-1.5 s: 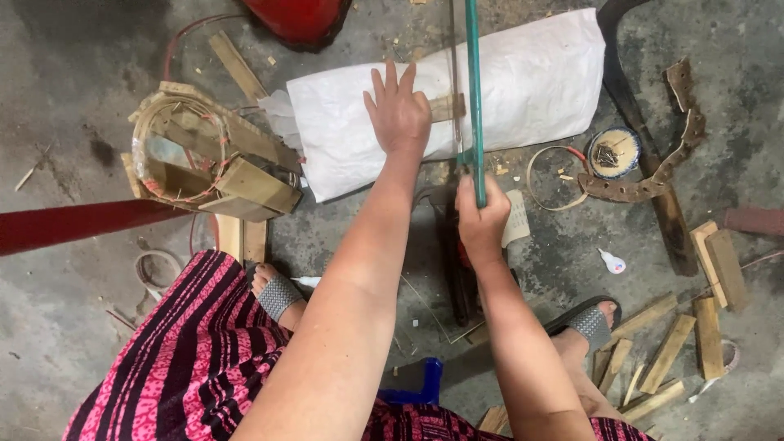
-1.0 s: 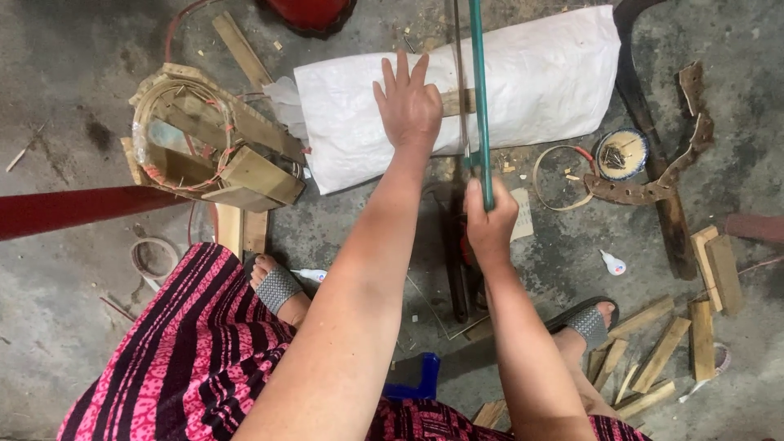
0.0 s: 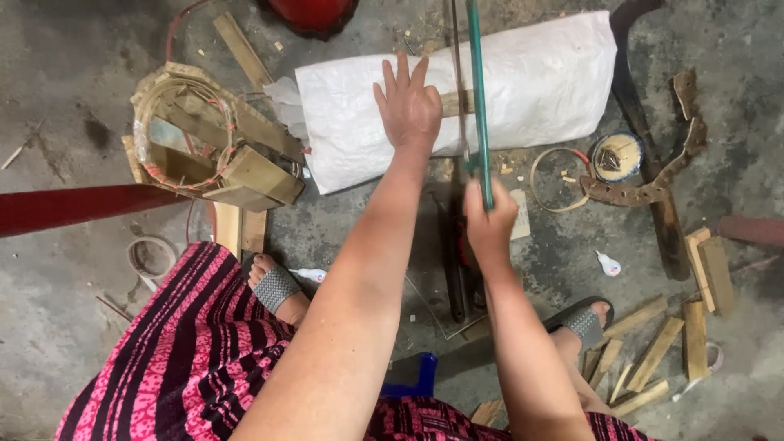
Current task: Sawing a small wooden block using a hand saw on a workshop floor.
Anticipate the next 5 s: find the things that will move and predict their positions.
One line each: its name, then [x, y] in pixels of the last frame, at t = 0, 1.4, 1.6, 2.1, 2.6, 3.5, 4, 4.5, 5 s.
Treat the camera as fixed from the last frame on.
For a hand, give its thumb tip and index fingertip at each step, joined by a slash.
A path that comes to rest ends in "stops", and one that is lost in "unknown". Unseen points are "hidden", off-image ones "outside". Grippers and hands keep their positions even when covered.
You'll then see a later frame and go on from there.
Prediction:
teal hacksaw: [479, 96] [480, 86] [482, 91] [482, 78] [482, 107] [484, 101] [485, 73] [486, 88] [486, 112]
right hand: [472, 186]/[469, 198] [474, 179]/[470, 190] [476, 184]/[475, 198] [477, 167]/[471, 180] [476, 204]/[475, 221] [479, 192]/[477, 210] [479, 158]/[473, 166] [479, 181]/[473, 193] [482, 204]/[480, 223]

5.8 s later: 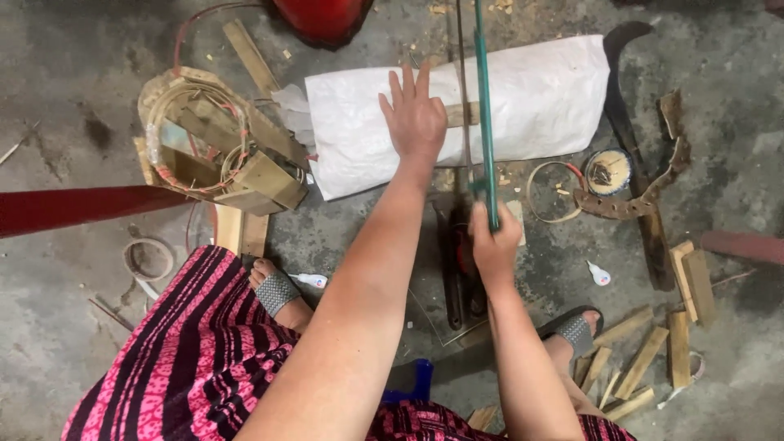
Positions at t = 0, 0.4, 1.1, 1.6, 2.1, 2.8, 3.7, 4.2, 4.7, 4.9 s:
teal hacksaw: [485, 118] [485, 123] [483, 94] [486, 116] [485, 126] [481, 97] [484, 114] [479, 126] [480, 100] [483, 111]
right hand: [477, 206]/[474, 221] [478, 210]/[474, 227] [476, 182]/[470, 192] [479, 205]/[476, 223] [479, 216]/[474, 228] [475, 186]/[470, 196] [477, 204]/[477, 219] [475, 211]/[480, 229] [480, 184]/[476, 197] [481, 201]/[475, 209]

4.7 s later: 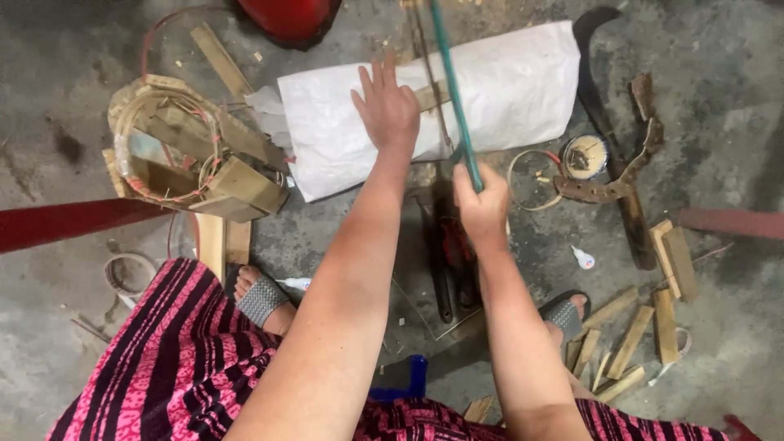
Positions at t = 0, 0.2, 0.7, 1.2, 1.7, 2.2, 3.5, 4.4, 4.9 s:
teal hacksaw: [452, 86] [456, 96] [472, 111] [478, 127] [467, 132] [462, 138] [548, 292] stops
small wooden block: [429, 97] [428, 100] [430, 106] [417, 103] [449, 146] [539, 358] outside [561, 389] [550, 364]
left hand: [399, 92]/[387, 50] [398, 89]/[388, 49] [411, 91]/[403, 63] [409, 116]/[407, 103] [430, 128]/[443, 150] [541, 335]/[493, 333] outside [529, 389]/[540, 377] [536, 368]/[528, 343]
right hand: [461, 171]/[458, 185] [463, 188]/[458, 197] [470, 191]/[464, 201] [474, 196]/[463, 223] [455, 217]/[473, 218] [440, 227]/[471, 198] outside/[532, 428] [604, 403]/[635, 365] [578, 368]/[610, 349]

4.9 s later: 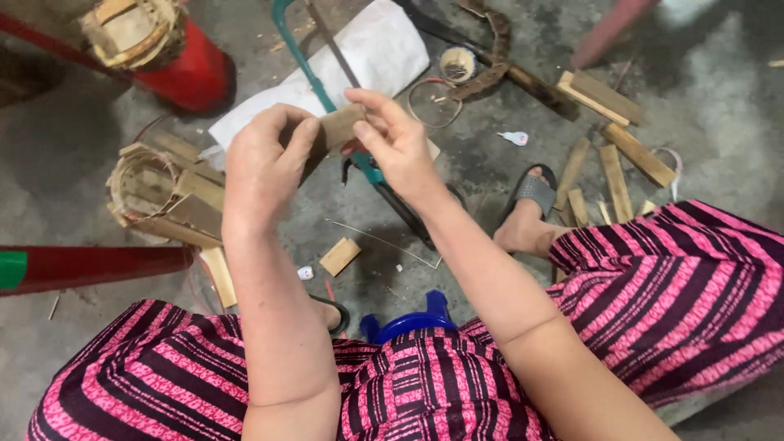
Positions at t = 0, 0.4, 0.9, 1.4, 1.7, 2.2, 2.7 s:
small wooden block: [336, 131] [329, 122] [299, 82] [295, 82] [280, 75] [268, 70] [251, 71]
left hand: [308, 127]/[315, 128] [297, 116]/[304, 122] [267, 91]/[267, 88] [260, 90]/[261, 90] [248, 85]/[246, 85] [231, 82]/[228, 82] [217, 82]/[220, 85]
right hand: [357, 122]/[348, 89] [364, 132]/[359, 98] [353, 185]/[338, 176] [354, 190]/[340, 182] [368, 195]/[353, 188] [369, 205]/[355, 198] [376, 212]/[365, 205]

